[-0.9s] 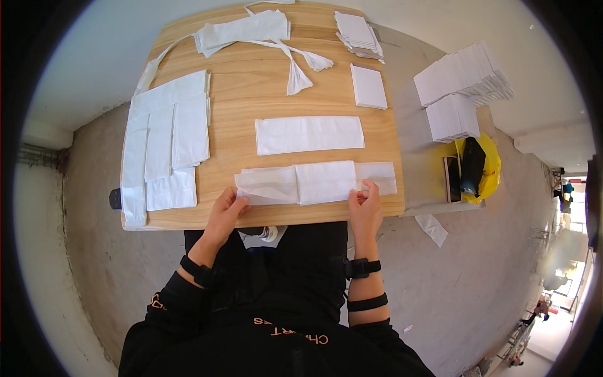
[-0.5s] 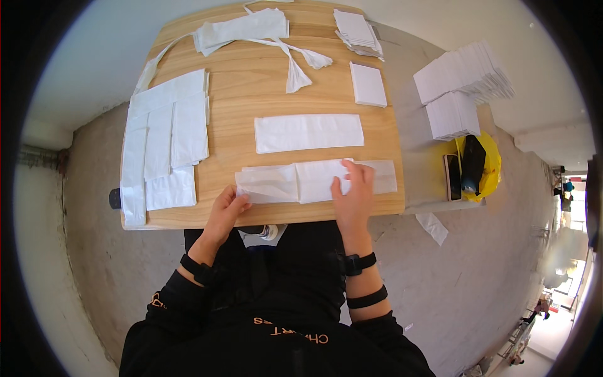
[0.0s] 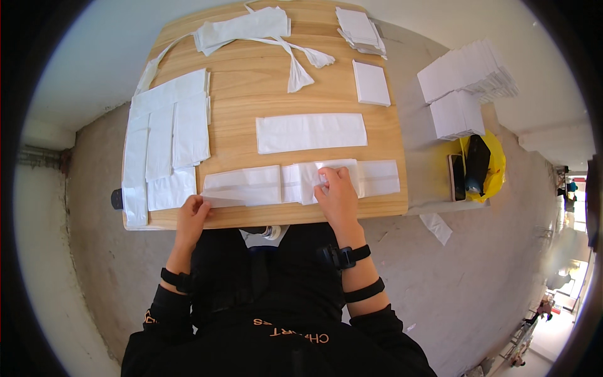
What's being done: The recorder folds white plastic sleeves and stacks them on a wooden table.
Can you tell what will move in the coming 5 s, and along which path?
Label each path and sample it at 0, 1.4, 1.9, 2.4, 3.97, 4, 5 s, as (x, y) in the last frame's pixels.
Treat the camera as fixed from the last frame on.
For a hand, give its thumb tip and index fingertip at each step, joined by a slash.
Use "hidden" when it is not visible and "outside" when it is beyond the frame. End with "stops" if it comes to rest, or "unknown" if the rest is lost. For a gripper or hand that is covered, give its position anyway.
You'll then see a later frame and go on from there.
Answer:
white plastic sleeve: (306, 183) (317, 182) (305, 182) (302, 182) (300, 183) (300, 183) (293, 184)
left hand: (209, 202)/(206, 198) (309, 229)/(311, 181) (316, 195)/(314, 174) (308, 185)/(310, 183) (304, 195)/(299, 177) (307, 197)/(302, 175) (234, 193)/(221, 179)
right hand: (319, 189)/(322, 173) (382, 181)/(385, 183) (334, 195)/(338, 187) (346, 189)/(351, 179) (351, 183)/(351, 172) (351, 183)/(351, 171) (322, 185)/(324, 171)

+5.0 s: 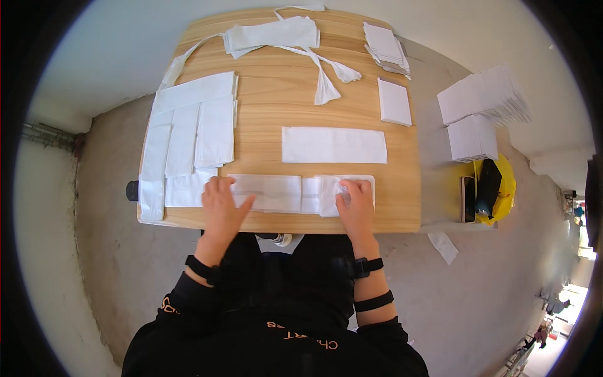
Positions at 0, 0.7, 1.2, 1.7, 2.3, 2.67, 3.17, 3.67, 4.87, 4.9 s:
white plastic sleeve: (311, 194) (305, 194) (317, 195) (352, 187) (353, 195) (351, 194) (349, 195) (341, 195) (355, 194) (355, 194)
left hand: (253, 198)/(241, 183) (235, 202)/(226, 200) (283, 198)/(268, 173) (292, 205)/(286, 183) (297, 209)/(302, 201) (297, 209)/(302, 201) (294, 204)/(295, 198) (275, 204)/(271, 203) (317, 229)/(321, 192) (318, 229)/(323, 192)
right hand: (339, 198)/(342, 184) (276, 211)/(274, 196) (277, 196)/(289, 169) (407, 180)/(402, 170) (404, 194)/(408, 189) (394, 189)/(403, 180) (334, 200)/(335, 186) (323, 209)/(328, 180) (353, 206)/(370, 196) (353, 206)/(370, 196)

